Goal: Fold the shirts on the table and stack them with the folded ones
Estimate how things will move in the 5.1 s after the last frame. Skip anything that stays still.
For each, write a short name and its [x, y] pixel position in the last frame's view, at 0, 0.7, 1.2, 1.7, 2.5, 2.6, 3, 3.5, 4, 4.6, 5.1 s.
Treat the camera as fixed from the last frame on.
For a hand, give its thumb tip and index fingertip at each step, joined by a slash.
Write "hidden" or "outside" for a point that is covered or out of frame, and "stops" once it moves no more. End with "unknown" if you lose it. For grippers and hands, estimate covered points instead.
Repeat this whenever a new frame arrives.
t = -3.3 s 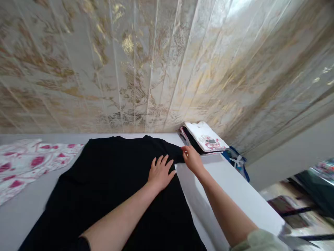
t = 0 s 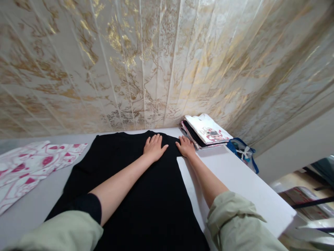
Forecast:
black T-shirt: [129, 181] [124, 181] [125, 180] [127, 187] [129, 188] [129, 188] [128, 188] [129, 182] [130, 181] [130, 188] [130, 188]
left hand: [166, 145]/[161, 137] [171, 152]/[167, 144] [171, 152]/[167, 143] [167, 155]/[166, 147] [160, 157]/[160, 156] [162, 160]/[163, 159] [155, 143]/[154, 143] [162, 133]/[161, 135] [152, 151]/[156, 148] [145, 150]/[150, 145] [170, 168]/[170, 162]

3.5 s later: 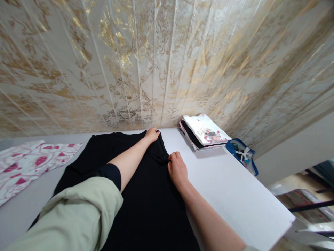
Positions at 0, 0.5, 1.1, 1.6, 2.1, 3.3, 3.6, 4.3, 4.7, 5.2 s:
black T-shirt: [124, 183] [124, 182] [125, 188] [124, 189] [119, 191] [126, 186] [125, 186] [120, 185] [122, 184] [122, 181]
left hand: [159, 132]/[159, 135] [149, 151]/[153, 148] [142, 150]/[146, 145] [165, 168]/[166, 162] [163, 172]/[160, 158] [159, 168]/[158, 157] [158, 168]/[158, 157] [156, 165]/[157, 155] [154, 162]/[153, 151] [155, 164]/[156, 155]
right hand: [172, 163]/[168, 160] [171, 162]/[168, 160] [171, 162]/[168, 160] [174, 159]/[171, 161] [159, 154]/[154, 149] [165, 134]/[162, 136] [167, 133]/[162, 132] [152, 144]/[156, 144] [170, 140]/[170, 140] [171, 138]/[170, 137]

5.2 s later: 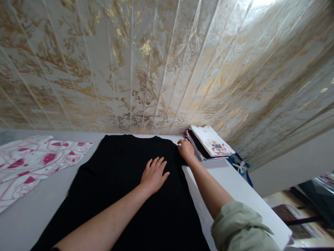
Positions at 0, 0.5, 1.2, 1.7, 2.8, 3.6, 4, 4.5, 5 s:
right hand: [180, 147]/[178, 145] [185, 145]/[184, 147] [187, 148]/[185, 150] [188, 147]/[187, 147] [189, 159]/[192, 153] [190, 153]/[190, 151] [189, 151]/[187, 147] [193, 157]/[190, 145] [192, 154]/[191, 145]

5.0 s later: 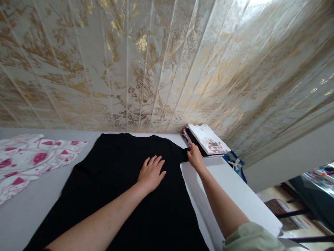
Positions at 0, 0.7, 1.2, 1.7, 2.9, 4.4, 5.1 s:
left hand: [164, 171]/[164, 161] [164, 171]/[165, 161] [164, 171]/[165, 162] [164, 171]/[165, 162] [164, 171]/[165, 162] [165, 172]/[165, 162] [176, 191]/[177, 175]
right hand: [189, 152]/[189, 143] [165, 145]/[169, 140] [184, 155]/[186, 148] [190, 162]/[190, 162] [192, 154]/[194, 156] [165, 146]/[166, 140] [186, 153]/[186, 150]

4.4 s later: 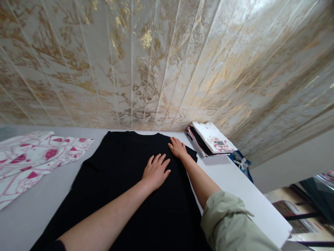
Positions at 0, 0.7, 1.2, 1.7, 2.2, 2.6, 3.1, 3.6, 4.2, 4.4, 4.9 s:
black T-shirt: [129, 183] [129, 183] [130, 184] [130, 186] [130, 184] [130, 185] [138, 190] [141, 189] [142, 185] [142, 183] [144, 186]
left hand: [169, 170]/[169, 160] [180, 188]/[181, 173] [179, 188]/[181, 173] [176, 173]/[178, 173] [164, 163]/[167, 161] [163, 162]/[166, 159] [165, 153]/[163, 153] [167, 144]/[166, 147] [176, 142]/[173, 144] [174, 137]/[174, 139] [168, 148]/[165, 149]
right hand: [169, 144]/[170, 138] [190, 151]/[190, 149] [193, 147]/[193, 148] [186, 142]/[184, 140] [184, 162]/[184, 161] [183, 168]/[179, 162] [184, 166]/[182, 164] [185, 165]/[181, 162] [184, 168]/[179, 165] [183, 169]/[178, 167] [182, 167]/[177, 162]

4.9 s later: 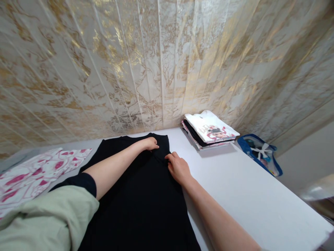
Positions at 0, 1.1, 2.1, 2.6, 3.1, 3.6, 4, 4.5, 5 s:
black T-shirt: [133, 185] [134, 190] [131, 198] [125, 202] [128, 198] [129, 195] [124, 195] [127, 196] [121, 196]
left hand: [159, 146]/[155, 147] [161, 143]/[162, 142] [112, 163]/[111, 154] [100, 161]/[104, 158] [99, 149]/[96, 150] [99, 145]/[97, 143] [113, 159]/[111, 150] [111, 158]/[114, 153] [111, 159]/[114, 153]
right hand: [171, 163]/[166, 159] [175, 161]/[170, 164] [165, 163]/[162, 158] [145, 157]/[147, 150] [152, 147]/[160, 141] [152, 147]/[160, 140] [162, 139]/[162, 135] [156, 146]/[154, 146] [151, 140]/[150, 138]

